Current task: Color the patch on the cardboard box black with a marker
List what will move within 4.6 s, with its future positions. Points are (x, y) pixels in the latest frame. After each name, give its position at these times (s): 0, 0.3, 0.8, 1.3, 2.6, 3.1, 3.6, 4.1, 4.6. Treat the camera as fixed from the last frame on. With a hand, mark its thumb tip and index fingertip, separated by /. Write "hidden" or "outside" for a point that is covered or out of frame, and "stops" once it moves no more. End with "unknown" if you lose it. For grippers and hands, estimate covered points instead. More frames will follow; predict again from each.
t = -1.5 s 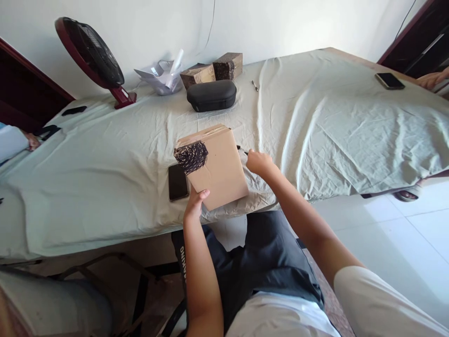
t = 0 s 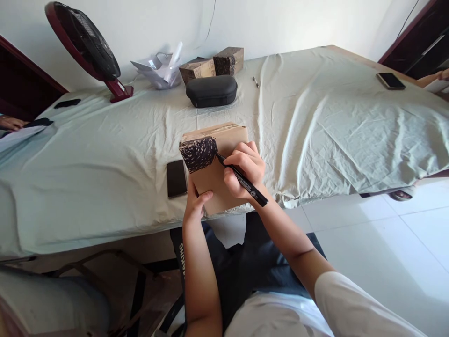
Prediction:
cardboard box with black patch: (215, 167) (214, 168) (206, 166) (197, 166) (200, 161) (206, 149) (204, 150) stops
black marker: (243, 181) (244, 184) (273, 153) (248, 148) stops
smartphone with blue edges: (176, 179) (176, 179) (176, 179) (176, 179) (176, 179) (178, 174) (174, 179) (166, 190) (171, 189)
left hand: (213, 190)/(204, 170) (212, 191)/(202, 169) (204, 189)/(193, 169) (194, 189)/(189, 176) (196, 183)/(187, 168) (189, 178)/(173, 172) unknown
right hand: (227, 168)/(226, 169) (222, 170)/(224, 171) (269, 147)/(262, 140) (253, 151)/(246, 147) (229, 167)/(216, 146) (230, 179)/(229, 137) (227, 182)/(229, 140) stops

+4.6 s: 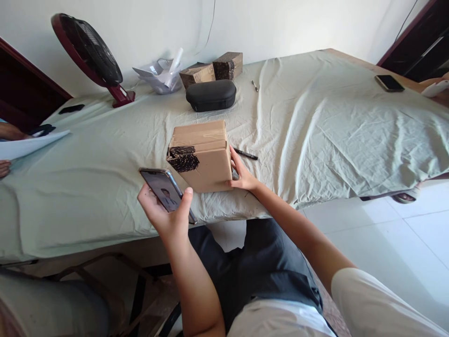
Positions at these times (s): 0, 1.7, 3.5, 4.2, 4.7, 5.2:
cardboard box with black patch: (201, 155) (213, 173) (221, 164) (222, 164) (209, 166) (214, 166)
left hand: (189, 187)/(155, 179) (193, 208)/(175, 169) (221, 208)/(218, 187) (210, 203)/(198, 178) (195, 195)/(191, 179) (197, 200)/(190, 179)
right hand: (224, 186)/(228, 144) (248, 160)/(228, 166) (250, 158)/(227, 167) (237, 176)/(241, 161) (229, 181)/(232, 162) (233, 173)/(231, 164)

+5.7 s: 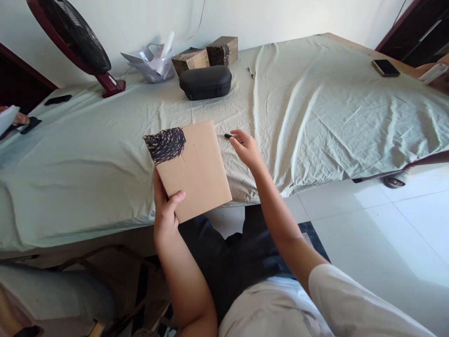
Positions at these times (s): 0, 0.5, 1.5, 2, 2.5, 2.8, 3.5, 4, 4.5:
cardboard box with black patch: (191, 168) (205, 167) (206, 168) (208, 169) (210, 166) stops
black marker: (235, 139) (236, 139) (263, 119) (223, 152) (225, 156) (226, 162) (226, 162) (221, 168) (252, 139)
left hand: (186, 188)/(166, 163) (193, 181)/(187, 164) (193, 183)/(186, 163) (200, 181)/(188, 160) stops
right hand: (231, 139)/(227, 136) (234, 139)/(233, 140) (250, 115)/(250, 113) (205, 143)/(206, 142) (209, 151)/(206, 151) (213, 157)/(213, 158) (220, 158)/(217, 159) (215, 163)/(213, 164) (243, 148)/(243, 129)

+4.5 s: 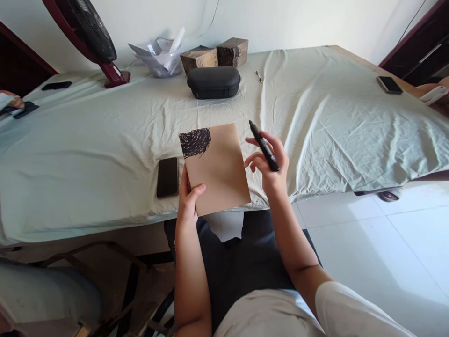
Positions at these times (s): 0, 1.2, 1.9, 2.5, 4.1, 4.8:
cardboard box with black patch: (215, 168) (203, 166) (202, 165) (201, 165) (192, 137) (192, 137)
black marker: (264, 146) (239, 147) (237, 139) (243, 145) stops
smartphone with blue edges: (167, 177) (167, 177) (167, 177) (167, 177) (147, 181) (165, 158)
left hand: (206, 183)/(193, 160) (196, 182)/(186, 165) (195, 182)/(187, 166) (194, 184)/(184, 165) (153, 168)/(147, 172) (192, 154)/(154, 150)
right hand: (255, 155)/(255, 135) (245, 151)/(239, 143) (235, 140)/(235, 140) (234, 144)/(231, 143) (216, 162)/(216, 131) (216, 162)/(215, 131)

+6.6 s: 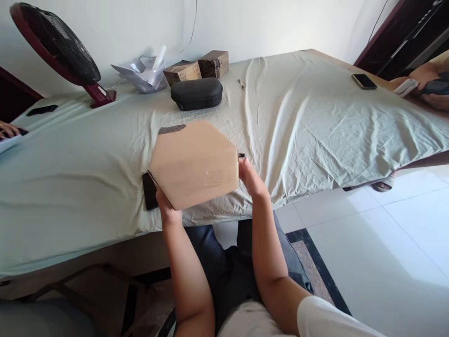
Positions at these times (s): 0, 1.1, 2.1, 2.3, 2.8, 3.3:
cardboard box with black patch: (194, 165) (183, 164) (199, 153) (194, 159) (192, 164) (196, 172)
right hand: (239, 153)/(214, 159) (209, 197)/(198, 183) (219, 188)/(225, 140) (221, 190)/(224, 141) (211, 193)/(218, 144) (221, 179)/(215, 152)

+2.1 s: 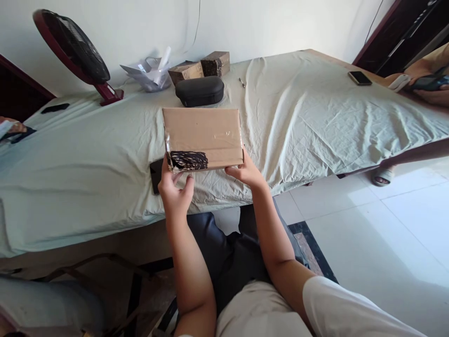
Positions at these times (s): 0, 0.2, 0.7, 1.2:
cardboard box with black patch: (203, 139) (198, 142) (197, 148) (201, 153)
right hand: (221, 169)/(226, 128) (222, 170)/(225, 128) (214, 173)/(220, 131) (223, 157)/(218, 138)

